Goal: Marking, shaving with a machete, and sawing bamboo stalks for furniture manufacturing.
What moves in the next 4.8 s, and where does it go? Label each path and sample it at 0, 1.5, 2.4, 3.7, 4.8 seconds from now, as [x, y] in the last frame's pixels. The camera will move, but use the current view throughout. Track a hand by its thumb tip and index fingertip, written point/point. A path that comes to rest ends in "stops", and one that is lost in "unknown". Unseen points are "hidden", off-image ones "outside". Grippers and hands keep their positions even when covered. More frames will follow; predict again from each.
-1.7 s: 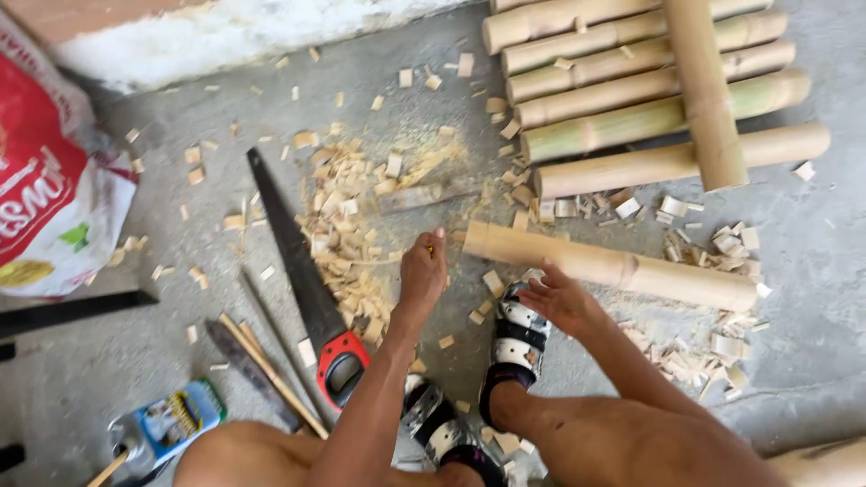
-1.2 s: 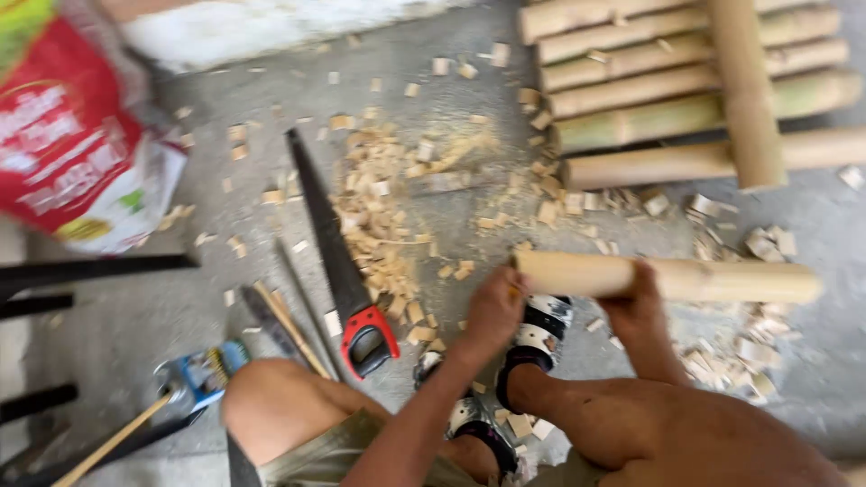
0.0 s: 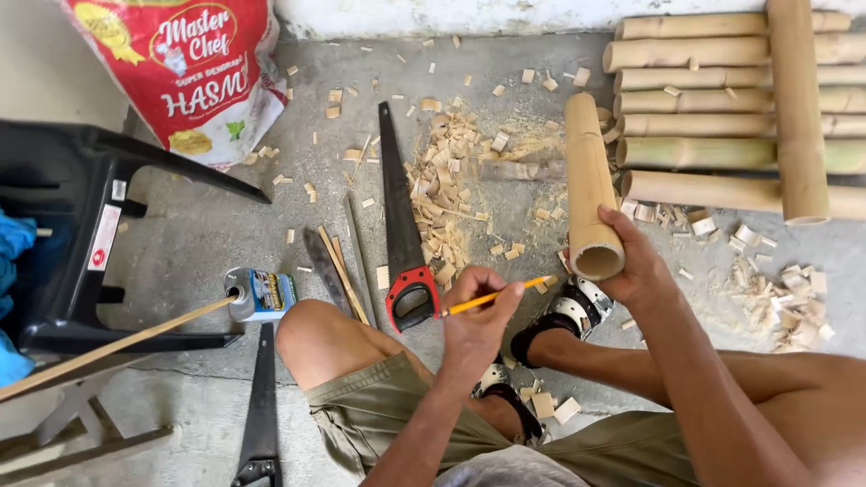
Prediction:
tan bamboo tube: [590, 187] [609, 197] [608, 197] [606, 197] [615, 187]
yellow pencil: [495, 296] [549, 248] [549, 244] [565, 234] [541, 285]
left hand: [517, 287]/[503, 286] [600, 250]/[596, 254] [599, 248]/[595, 254] [613, 249]/[606, 251] [596, 269]/[587, 266]
right hand: [606, 209]/[585, 215] [634, 239]/[601, 245] [635, 239]/[604, 244] [632, 242]/[606, 249] [644, 221]/[608, 222]

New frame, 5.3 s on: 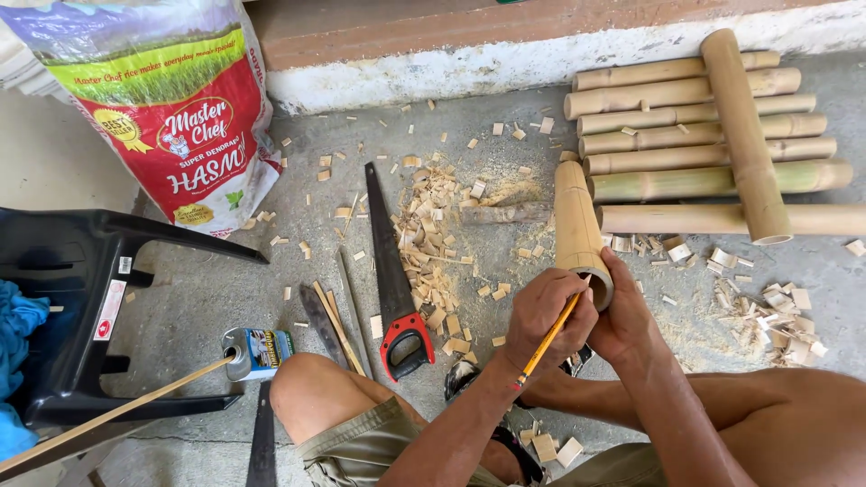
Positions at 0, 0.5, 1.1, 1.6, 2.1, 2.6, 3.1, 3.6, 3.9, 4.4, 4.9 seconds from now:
tan bamboo tube: [578, 227] [574, 225] [574, 223] [582, 203] [581, 191] [581, 193] [583, 192] [582, 192] [590, 188] [573, 216] [574, 226]
yellow pencil: [552, 333] [549, 329] [545, 326] [550, 318] [562, 308] [563, 309] [563, 308] [562, 309] [498, 318] [480, 344] [512, 273]
left hand: [590, 292]/[582, 284] [583, 284]/[575, 277] [581, 282]/[574, 277] [584, 277]/[570, 270] [589, 269]/[576, 261] [591, 269]/[580, 261] [588, 271]/[579, 265] [589, 275]/[576, 277] [529, 281]/[523, 282] [510, 318]/[506, 317] [558, 270]/[556, 267]
right hand: [609, 250]/[575, 253] [604, 247]/[570, 253] [602, 246]/[570, 252] [621, 201]/[583, 204] [625, 184]/[581, 193] [625, 189]/[577, 197] [628, 188]/[582, 197] [627, 189]/[584, 198] [632, 208]/[597, 199] [610, 205]/[559, 217] [599, 237]/[566, 246]

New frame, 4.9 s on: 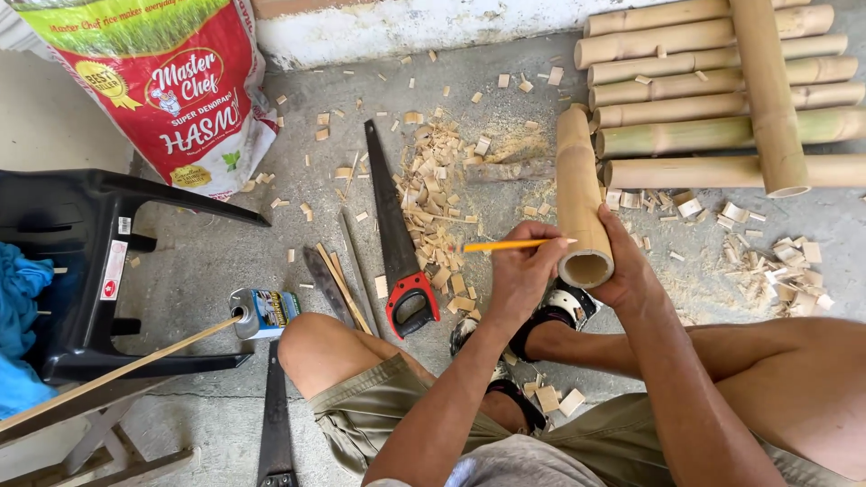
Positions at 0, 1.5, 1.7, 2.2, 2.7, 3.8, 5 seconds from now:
yellow pencil: [514, 245] [527, 231] [529, 225] [525, 229] [540, 223] [536, 231] [510, 242]
left hand: [563, 242]/[561, 239] [573, 243]/[574, 246] [574, 236]/[572, 241] [574, 240]/[570, 244] [585, 241]/[585, 242] [583, 256]/[580, 259] [561, 249]/[562, 249]
right hand: [605, 207]/[571, 217] [602, 217]/[565, 227] [601, 219]/[567, 227] [600, 218]/[566, 227] [599, 219]/[566, 228] [596, 220]/[567, 237] [605, 221]/[568, 227]

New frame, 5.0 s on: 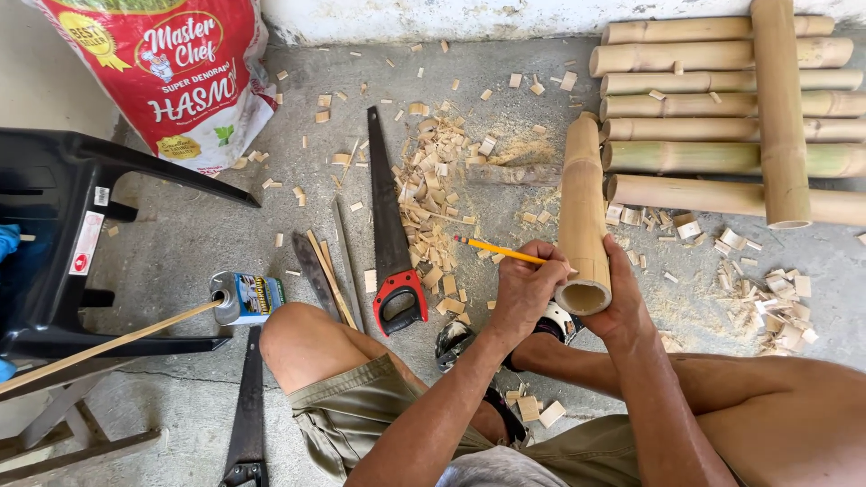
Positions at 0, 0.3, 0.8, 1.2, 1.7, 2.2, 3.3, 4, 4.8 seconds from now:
tan bamboo tube: [582, 212] [586, 214] [556, 196] [511, 159] [594, 256] [593, 238] [583, 225] stops
yellow pencil: [513, 253] [515, 259] [478, 226] [451, 92] [562, 312] [498, 298] [523, 259] [521, 264] [533, 261]
left hand: [565, 266]/[566, 265] [567, 279]/[565, 286] [517, 216]/[514, 220] [524, 77]/[499, 68] [590, 319]/[606, 257] [540, 284]/[545, 273] [570, 276]/[571, 281] [570, 283]/[572, 290] [580, 282]/[576, 282]
right hand: [610, 238]/[572, 241] [615, 238]/[575, 240] [555, 263]/[555, 245] [527, 303]/[532, 236] [614, 221]/[575, 228] [613, 224]/[571, 230] [604, 251]/[568, 256] [606, 251]/[571, 257] [595, 252]/[567, 263]

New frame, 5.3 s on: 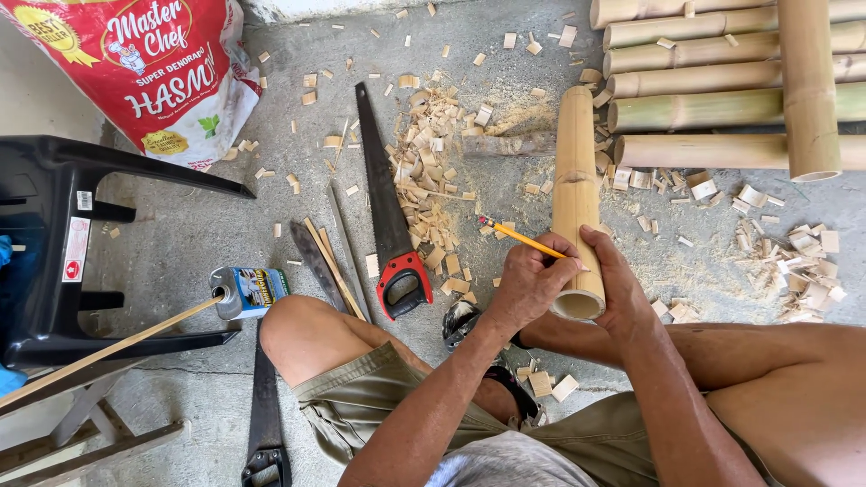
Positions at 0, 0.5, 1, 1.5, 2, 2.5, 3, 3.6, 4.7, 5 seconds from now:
tan bamboo tube: [576, 200] [576, 203] [579, 200] [561, 199] [561, 192] [569, 187] stops
yellow pencil: [532, 243] [533, 245] [518, 307] [503, 302] [513, 295] [506, 290] [496, 274] [508, 218] stops
left hand: [577, 263]/[575, 265] [575, 264]/[573, 265] [544, 283]/[540, 275] [538, 278]/[545, 285] [538, 266]/[543, 270] [523, 256]/[520, 241] [546, 242]/[552, 236] [563, 228]/[560, 231] [569, 236]/[560, 245] [569, 240]/[557, 252]
right hand: [587, 230]/[560, 244] [588, 233]/[561, 246] [565, 247]/[597, 237] [568, 236]/[552, 238] [577, 227]/[566, 232] [593, 201]/[564, 206] [591, 202]/[561, 207] [591, 202]/[561, 206] [589, 204]/[559, 211] [590, 207]/[564, 215]

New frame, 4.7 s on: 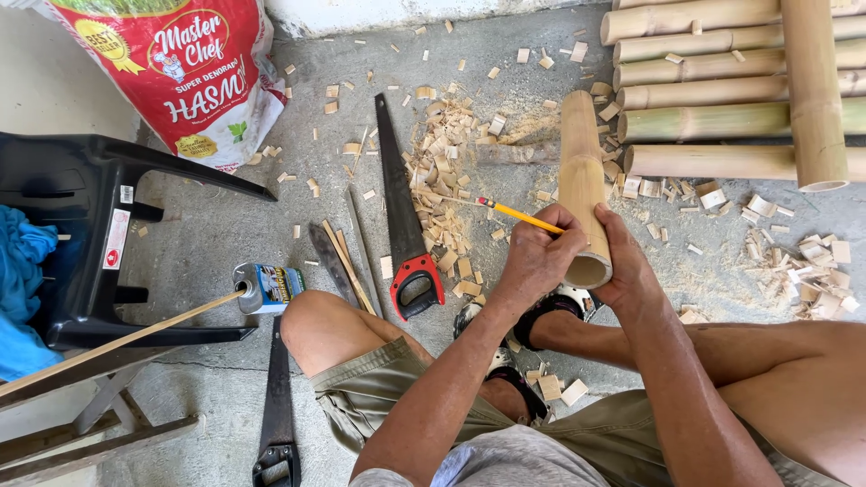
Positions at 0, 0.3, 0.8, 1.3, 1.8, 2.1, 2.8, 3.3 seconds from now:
yellow pencil: [528, 219] [525, 224] [542, 217] [543, 218] [536, 222] [507, 242] [509, 233] [510, 233]
left hand: [582, 235]/[573, 244] [582, 238]/[570, 251] [589, 237]/[587, 237] [591, 239]/[588, 244] [582, 254]/[582, 258] [560, 241]/[561, 238] stops

